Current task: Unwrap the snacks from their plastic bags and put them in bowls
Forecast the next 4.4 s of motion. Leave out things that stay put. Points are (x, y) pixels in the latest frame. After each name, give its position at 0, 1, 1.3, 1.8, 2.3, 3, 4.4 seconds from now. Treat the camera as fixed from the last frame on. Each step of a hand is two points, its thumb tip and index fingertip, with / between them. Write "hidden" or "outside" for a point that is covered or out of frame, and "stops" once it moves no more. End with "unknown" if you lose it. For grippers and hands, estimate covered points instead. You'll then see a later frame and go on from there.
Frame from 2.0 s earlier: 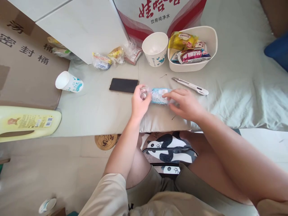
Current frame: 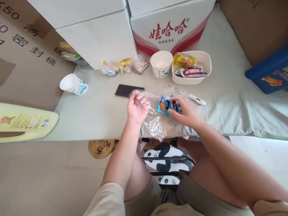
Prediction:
blue snack packet: (168, 106) (192, 105) (214, 52) (203, 65) (206, 64) stops
clear plastic bag: (155, 117) (156, 114) (161, 111) (161, 110) (151, 115) (160, 110) (163, 136)
left hand: (135, 88)/(138, 98) (135, 94)/(132, 99) (141, 93)/(137, 97) (141, 92)/(138, 96) (133, 96)/(135, 99) (148, 119)/(148, 109) (147, 105)/(145, 107)
right hand: (168, 110)/(168, 102) (191, 106)/(193, 88) (211, 50)/(220, 39) (200, 44)/(209, 44) (167, 110)/(161, 106) (174, 112)/(171, 107) (165, 134)/(160, 107)

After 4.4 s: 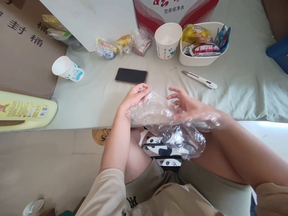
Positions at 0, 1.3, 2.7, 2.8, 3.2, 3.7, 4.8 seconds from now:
clear plastic bag: (169, 122) (166, 93) (166, 92) (166, 91) (165, 90) (166, 85) hidden
left hand: (152, 89)/(149, 91) (156, 90)/(158, 87) (159, 94)/(157, 91) (153, 89)/(150, 89) (153, 91)/(147, 85) (171, 90)/(168, 87) (156, 79)/(156, 85)
right hand: (172, 120)/(166, 91) (175, 91)/(173, 87) (173, 91)/(174, 88) (179, 87)/(177, 85) (175, 92)/(179, 82) (169, 91)/(169, 94) (156, 48)/(155, 46)

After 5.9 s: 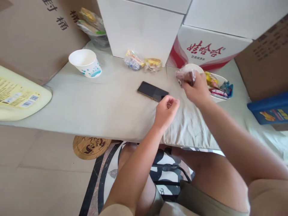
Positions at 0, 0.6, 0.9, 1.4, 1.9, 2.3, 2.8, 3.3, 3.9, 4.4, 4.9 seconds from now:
white utility knife: (212, 113) (212, 113) (212, 113) (210, 107) (193, 114) (209, 110) stops
brown snack packet: (187, 77) (189, 106) (195, 105) (179, 103) (174, 94) (196, 114) (187, 116) (184, 116) (194, 120) (239, 92) (209, 82)
clear plastic bag: (184, 76) (189, 104) (196, 104) (180, 103) (174, 93) (198, 112) (192, 116) (180, 120) (185, 127) (188, 127) (187, 125)
left hand: (180, 101)/(177, 105) (194, 103)/(188, 107) (200, 103)/(187, 99) (183, 107)/(174, 96) (181, 96)/(169, 88) (202, 108)/(193, 107) (168, 96)/(165, 95) (170, 102)/(164, 100) (188, 116)/(185, 115) (171, 103)/(169, 102) (172, 101)/(171, 102)
right hand: (183, 84)/(182, 79) (207, 110)/(206, 104) (205, 108)/(203, 106) (211, 115)/(211, 110) (201, 117)/(194, 110) (205, 117)/(205, 108) (223, 112)/(217, 108) (204, 143)/(197, 145) (189, 124)/(191, 108) (230, 96)/(242, 80) (204, 79)/(205, 70)

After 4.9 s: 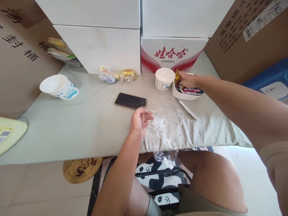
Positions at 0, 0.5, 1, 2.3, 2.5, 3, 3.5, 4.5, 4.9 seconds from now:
brown snack packet: (184, 82) (190, 82) stops
clear plastic bag: (164, 131) (159, 132) (163, 132) (168, 132) (160, 126) (157, 118) (160, 119) (155, 123) (157, 127)
left hand: (145, 111)/(143, 112) (143, 119)/(134, 110) (151, 131)/(151, 125) (145, 110)/(141, 112) (146, 106)/(144, 108) (144, 115)/(143, 105) (138, 110)/(136, 102) (137, 109)/(136, 106) (144, 115)/(143, 117)
right hand: (177, 81)/(177, 72) (167, 131)/(162, 125) (174, 133)/(163, 119) (199, 117)/(195, 111) (168, 137)/(164, 121) (178, 126)/(168, 116) (179, 126)/(175, 126) (175, 130)/(170, 132) (175, 133)/(170, 136)

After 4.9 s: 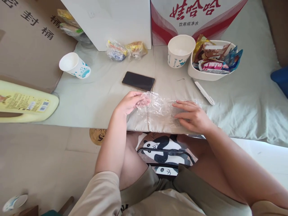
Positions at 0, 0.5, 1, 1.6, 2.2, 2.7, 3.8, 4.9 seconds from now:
clear plastic bag: (161, 109) (161, 112) (157, 113) (165, 129) (169, 104) (171, 104) (167, 104) (183, 89)
left hand: (149, 95)/(148, 97) (147, 99)/(147, 96) (142, 91)/(144, 93) (151, 103)/(153, 97) (162, 98)/(165, 98) (156, 98)/(155, 101) (160, 103)/(161, 95) (166, 97)/(161, 92)
right hand: (180, 117)/(174, 120) (182, 119)/(175, 121) (177, 122)/(172, 123) (183, 118)/(178, 111) (167, 104)/(172, 108) (177, 104)/(176, 107) (174, 102)/(172, 102) (186, 98)/(190, 100)

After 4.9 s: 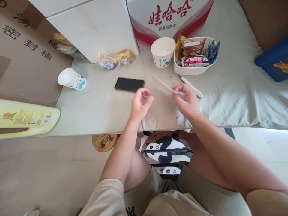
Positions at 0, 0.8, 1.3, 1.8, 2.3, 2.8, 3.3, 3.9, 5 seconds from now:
white utility knife: (193, 88) (193, 88) (193, 88) (193, 88) (193, 88) (193, 88) (193, 88) (193, 88) (172, 89)
clear plastic bag: (166, 86) (138, 69) hidden hidden hidden hidden hidden hidden hidden
yellow snack in clear bag: (125, 58) (125, 58) (127, 56) (128, 55) (130, 51) (150, 91) (161, 97) (159, 85) (140, 81)
left hand: (153, 96)/(148, 91) (142, 62)/(135, 66) unknown
right hand: (170, 94)/(175, 95) (169, 93)/(164, 89) (168, 85)/(164, 86) (160, 91)/(157, 93) (161, 90)/(158, 87) (157, 98)/(156, 99) (161, 93)/(162, 86) (158, 91)/(158, 88) (177, 92)/(173, 90)

